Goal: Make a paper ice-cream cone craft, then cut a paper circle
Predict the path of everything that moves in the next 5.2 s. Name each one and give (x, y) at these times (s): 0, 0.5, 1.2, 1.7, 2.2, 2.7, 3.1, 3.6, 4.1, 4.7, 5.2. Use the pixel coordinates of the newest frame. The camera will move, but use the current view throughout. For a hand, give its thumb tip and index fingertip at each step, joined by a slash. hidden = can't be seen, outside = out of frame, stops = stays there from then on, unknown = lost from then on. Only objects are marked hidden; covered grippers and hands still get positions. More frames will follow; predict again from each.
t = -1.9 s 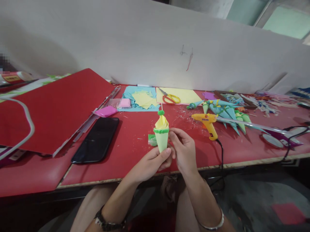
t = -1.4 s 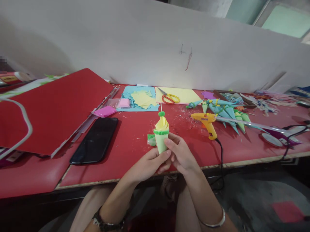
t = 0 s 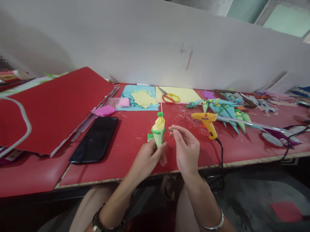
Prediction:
green paper ice-cream cone with yellow swirl: (158, 131) (160, 131) (163, 132) (163, 132) (162, 133) (161, 133) (168, 139) (159, 152) (157, 152) (156, 132) (159, 132)
left hand: (168, 143)/(166, 150) (169, 145)/(167, 153) (170, 146)/(167, 158) (169, 146)/(167, 156) (169, 147)/(166, 160) (169, 147)/(167, 157) (163, 148)/(168, 145) (155, 148)/(162, 145) (154, 151)/(160, 150) (153, 145)/(157, 146) (159, 148)/(161, 155)
right hand: (174, 131)/(172, 128) (166, 135)/(163, 132) (166, 135)/(163, 124) (167, 135)/(163, 125) (166, 135)/(162, 126) (161, 139)/(157, 128) (157, 151)/(159, 126) (145, 162)/(148, 133) (145, 163)/(146, 140) (151, 142)/(149, 139) (152, 144)/(151, 142)

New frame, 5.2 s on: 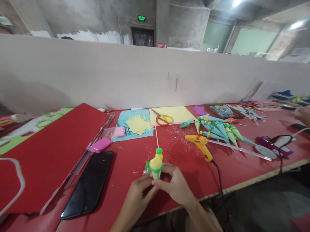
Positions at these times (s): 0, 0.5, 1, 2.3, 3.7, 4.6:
green paper ice-cream cone with yellow swirl: (156, 165) (156, 173) (213, 173) hidden hidden hidden
small bag of green clay: (147, 168) (147, 168) (147, 168) (147, 168) (150, 196) (140, 209)
left hand: (159, 183)/(161, 190) (160, 189)/(161, 192) (155, 183)/(159, 184) (138, 168)/(137, 163) (134, 191)/(137, 203) (145, 207)/(138, 229)
right hand: (150, 183)/(150, 180) (150, 189)/(150, 183) (219, 188)/(221, 193) unknown

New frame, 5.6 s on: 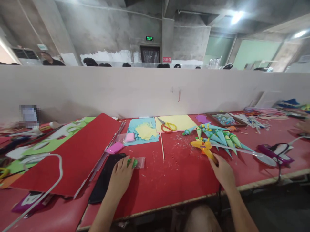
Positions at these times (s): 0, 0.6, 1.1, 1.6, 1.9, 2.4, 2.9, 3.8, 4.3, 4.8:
yellow hot glue gun: (205, 148) (199, 144) stops
red and yellow scissors: (167, 126) (167, 126) (163, 125) (158, 124) (143, 117) (129, 115) (137, 108) (145, 112) (146, 113) (147, 114)
left hand: (129, 167)/(133, 159) (138, 169)/(142, 162) (142, 176)/(139, 183) (140, 162)/(136, 174) (142, 122)/(141, 122) (136, 119)/(134, 115) (144, 112)/(142, 109) (148, 111)/(148, 110) (149, 111)/(148, 111) (150, 112)/(151, 113)
right hand: (211, 159)/(212, 156) (168, 134)/(169, 134) (164, 128)/(166, 126) (157, 126)/(158, 124) (141, 124)/(142, 125) (158, 126)/(157, 124) unknown

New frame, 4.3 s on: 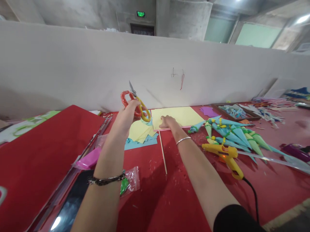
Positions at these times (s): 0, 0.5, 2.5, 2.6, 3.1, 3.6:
red and yellow scissors: (136, 104) (138, 106) (159, 125) stops
large yellow paper sheet: (178, 117) (178, 117) (172, 60) (167, 77) (137, 155) (72, 231)
left hand: (141, 102)/(141, 102) (143, 103)/(145, 105) (135, 111)/(142, 112) (124, 119)/(131, 119) (108, 187)/(115, 169) unknown
right hand: (161, 124)/(162, 121) (161, 124)/(162, 119) (214, 47)/(199, 61) (215, 57)/(208, 56) (205, 125)/(203, 111) (179, 177)/(171, 166)

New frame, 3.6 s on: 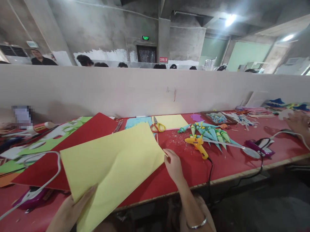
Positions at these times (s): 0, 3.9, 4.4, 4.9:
large yellow paper sheet: (112, 169) (143, 145) stops
large yellow paper sheet: (172, 122) (162, 113) (169, 108) (168, 122)

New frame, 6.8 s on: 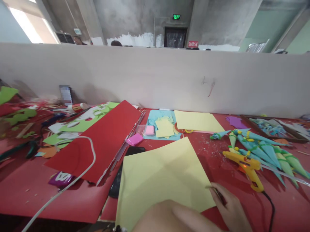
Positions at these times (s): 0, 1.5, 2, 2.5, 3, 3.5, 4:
small bag of green clay: hidden (148, 163) (148, 163) (148, 163) (148, 163) (153, 162) (161, 162)
large yellow paper sheet: (162, 177) (168, 135) (168, 135) (168, 135) (176, 142) (243, 121) (251, 129)
white marker with blue end: (165, 110) (165, 110) (161, 109) (173, 111) (196, 169) (249, 170) (249, 170)
right hand: (211, 188)/(207, 188) (166, 113)/(167, 111) (163, 110)/(164, 108) (167, 109)/(163, 113) (194, 164)/(190, 166) (238, 147)/(233, 146) (240, 149)/(261, 135)

